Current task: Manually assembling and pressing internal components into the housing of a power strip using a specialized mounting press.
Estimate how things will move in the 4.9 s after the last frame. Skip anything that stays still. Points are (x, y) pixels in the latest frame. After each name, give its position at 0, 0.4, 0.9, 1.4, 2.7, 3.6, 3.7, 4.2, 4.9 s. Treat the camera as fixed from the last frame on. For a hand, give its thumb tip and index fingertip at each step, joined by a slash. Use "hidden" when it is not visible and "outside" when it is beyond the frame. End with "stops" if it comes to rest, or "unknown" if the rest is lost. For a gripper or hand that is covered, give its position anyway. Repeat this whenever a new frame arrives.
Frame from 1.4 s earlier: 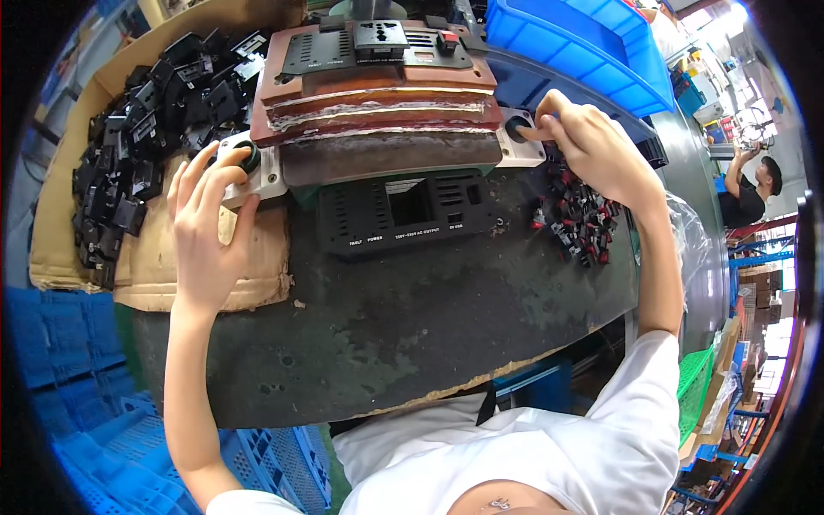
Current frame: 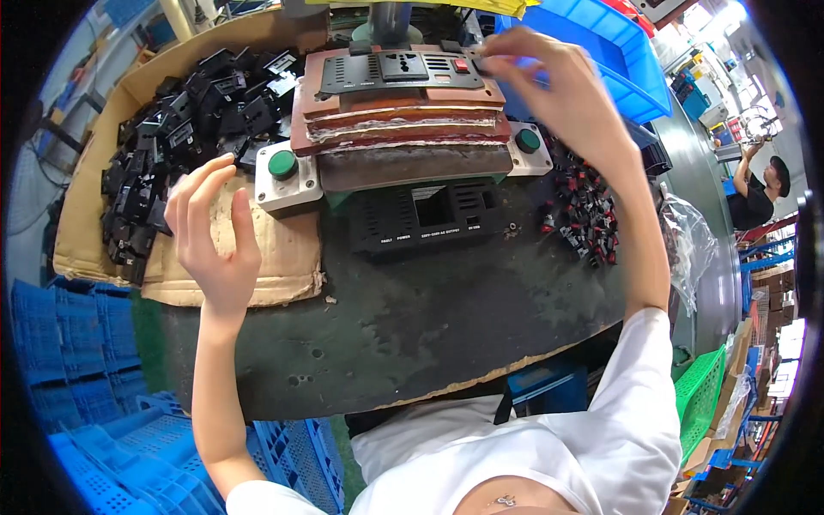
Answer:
black power strip faceplate: (399, 71) (384, 69) (335, 158) (391, 238) (391, 272) (378, 264) (376, 280) (362, 273) hidden
red rocker switch: (460, 66) (465, 101) (471, 149) (475, 199) (481, 259) (481, 266) (472, 275) (459, 262) hidden
left hand: (238, 190)/(233, 169) (246, 192)/(241, 170) (285, 227)/(274, 159) (325, 253)/(346, 228) (282, 351)/(285, 233) (292, 302)/(299, 225) (349, 299)/(339, 200) (362, 299)/(361, 221) (87, 325)/(67, 274)
right hand: (495, 63)/(494, 41) (394, 84)/(399, 52) (378, 196)/(315, 143) (458, 226)/(469, 176) (482, 228)/(457, 215) (488, 244)/(442, 237) (483, 239)/(445, 233) (528, 230)/(470, 193) (472, 212)/(460, 197)

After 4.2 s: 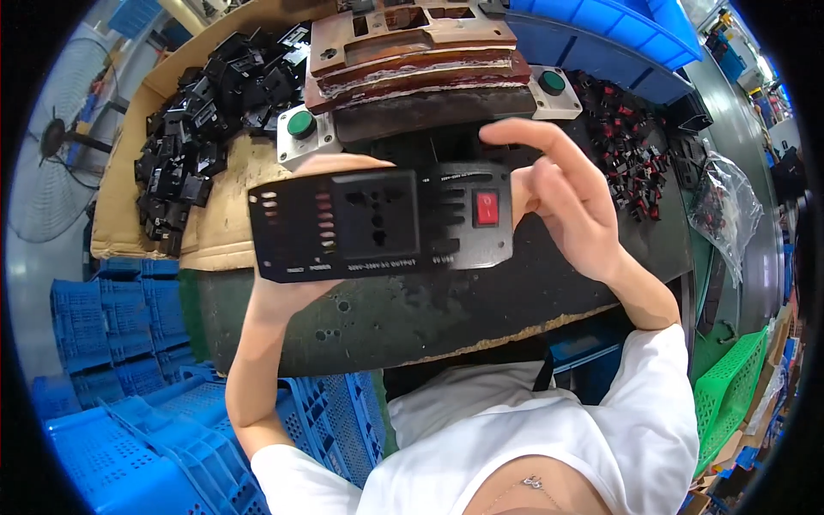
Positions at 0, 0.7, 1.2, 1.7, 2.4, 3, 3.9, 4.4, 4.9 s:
black power strip faceplate: (444, 145) (444, 145) (447, 147) (417, 45) (406, 20) stops
black socket module: hidden hidden (193, 183) (191, 168) (210, 175) (344, 214) (309, 188) (297, 117) (379, 36)
left hand: (379, 246)/(371, 166) (115, 291)/(97, 249) (200, 185)/(181, 161) (204, 170)/(186, 155) (208, 161)/(226, 148) (386, 220)/(371, 215) (325, 188)/(322, 150) (261, 118)/(277, 71) (372, 81)/(366, 9)
right hand: (547, 162)/(484, 130) (493, 153)/(479, 138) (477, 175)/(474, 151) (512, 68)/(467, 41) (429, 15)/outside (531, 187)/(539, 162) (610, 142)/(613, 131) (582, 104)/(585, 94) (596, 96)/(592, 76)

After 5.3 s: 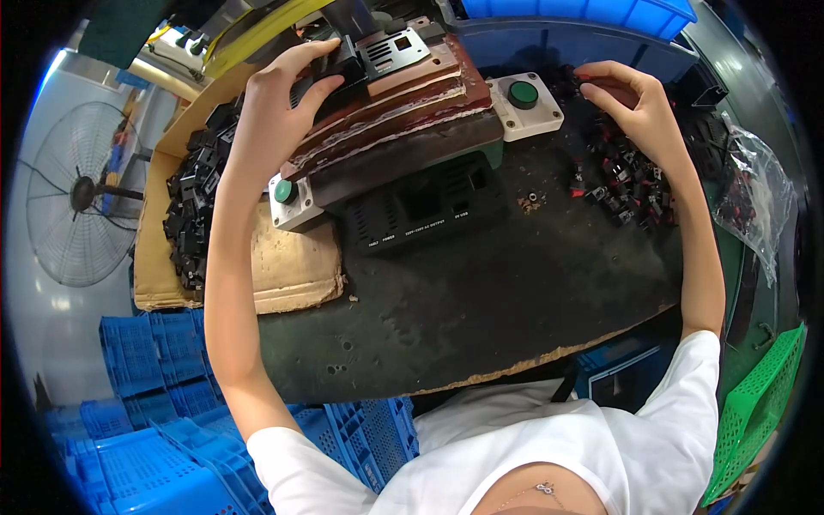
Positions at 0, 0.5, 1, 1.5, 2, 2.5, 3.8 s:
red rocker switch: (570, 81) (569, 79) (578, 88) (521, 90) (415, 30) (424, 31) (423, 38)
left hand: (334, 75)/(334, 40) (335, 78)/(335, 46) (330, 99)/(335, 63) (281, 204)/(275, 190) (302, 220)/(288, 187) (308, 221)/(289, 188) (294, 213)/(283, 196)
right hand: (589, 91)/(579, 75) (588, 91)/(578, 70) (597, 90)/(578, 66) (540, 91)/(531, 80) (417, 36)/(414, 28) (420, 33)/(420, 24) (532, 76)/(532, 74)

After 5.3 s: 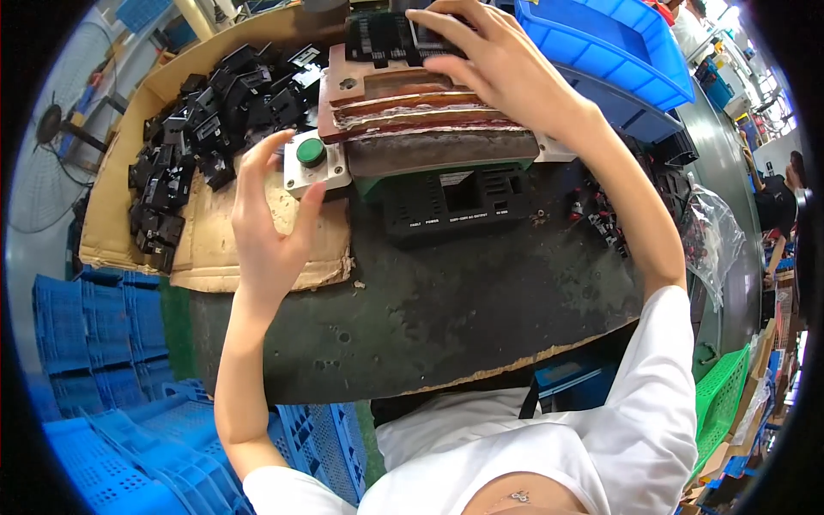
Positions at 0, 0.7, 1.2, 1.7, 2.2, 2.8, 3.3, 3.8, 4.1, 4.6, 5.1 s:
black power strip faceplate: (418, 36) (431, 224) (428, 227) (426, 242) (436, 190) (411, 234) hidden hidden hidden hidden hidden
black power strip faceplate: (457, 200) (457, 200) (457, 200) (457, 200) (457, 200) (457, 200) (457, 200) (449, 195) (452, 204) (425, 60) (420, 56)
black socket module: (431, 32) (411, 207) (407, 211) (420, 243) (441, 190) (408, 225) hidden hidden hidden hidden hidden
black socket module: hidden hidden hidden hidden hidden hidden hidden hidden (202, 144) (203, 132) (256, 74)
red rocker switch: hidden (488, 187) (488, 194) (503, 220) (521, 182) (493, 218) hidden hidden hidden hidden hidden
left hand: (318, 182)/(294, 136) (366, 241)/(360, 227) (359, 248)/(363, 228) (367, 272)/(364, 242) (355, 388)/(403, 202) (392, 291)/(384, 219) unknown
right hand: (436, 53)/(424, 22) (493, 214)/(501, 179) (511, 206)/(504, 185) (513, 196)/(506, 186) (518, 169)/(515, 177) (509, 191)/(501, 192) (524, 152)/(491, 167) (477, 218)/(474, 194) (474, 213)/(467, 192) (448, 72)/(427, 50) (454, 66)/(458, 46)

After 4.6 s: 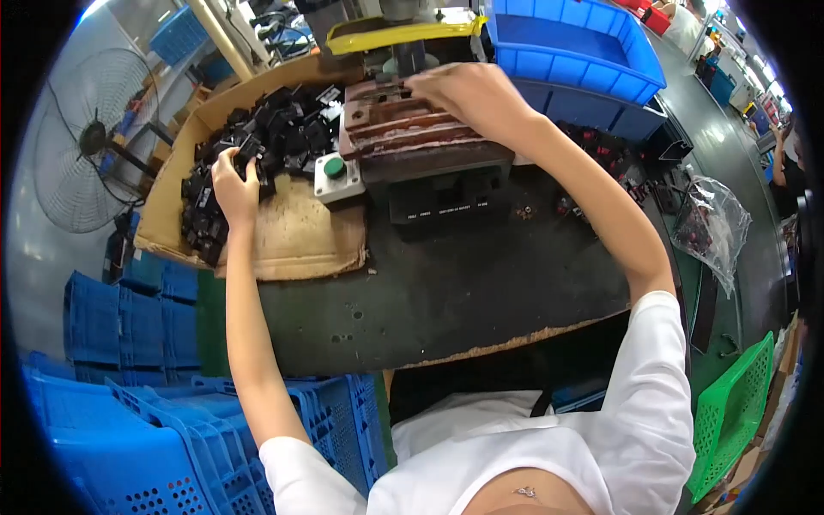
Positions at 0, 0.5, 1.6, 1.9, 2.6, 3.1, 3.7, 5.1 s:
black socket module: (246, 154) (288, 108) (409, 80) stops
red rocker switch: hidden hidden hidden hidden (564, 130) (495, 85) (461, 75) hidden
left hand: (249, 157)/(234, 150) (301, 105)/(283, 91) (393, 89)/(404, 70) (393, 94)/(403, 69) (319, 181)/(329, 163) (340, 201)/(339, 186) (464, 460)/(489, 472) (329, 185)/(329, 184)
right hand: (430, 98)/(413, 83) (435, 92)/(438, 76) (589, 132)/(588, 130) (577, 157)/(575, 148) (574, 135)/(566, 127) (506, 94)/(501, 77) (474, 78)/(476, 73) (542, 127)/(545, 128)

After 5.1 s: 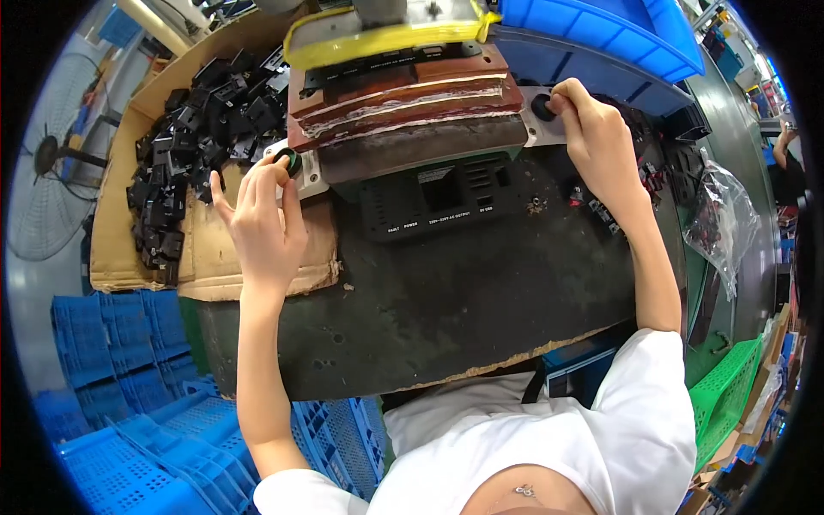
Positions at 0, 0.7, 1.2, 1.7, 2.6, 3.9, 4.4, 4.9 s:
black power strip faceplate: (393, 63) (393, 63) (340, 97) (426, 245) (424, 250) hidden hidden hidden
black power strip faceplate: (438, 197) (438, 197) (438, 197) (438, 197) (438, 197) (438, 197) (434, 190) (384, 42)
black socket module: (388, 42) (388, 42) (406, 131) (424, 225) (416, 232) hidden hidden hidden
black socket module: hidden hidden hidden hidden hidden hidden (206, 178) (183, 184)
left hand: (288, 181)/(287, 179) (306, 197)/(233, 153) (318, 223)/(294, 172) (357, 255)/(367, 233) (350, 257)/(365, 235) unknown
right hand: (563, 101)/(565, 102) (448, 40)/(452, 14) (349, 110)/(343, 63) (490, 236)/(500, 186) (488, 248)/(494, 199) (489, 195)/(464, 185) (469, 210)/(462, 193) (406, 48)/(401, 29)

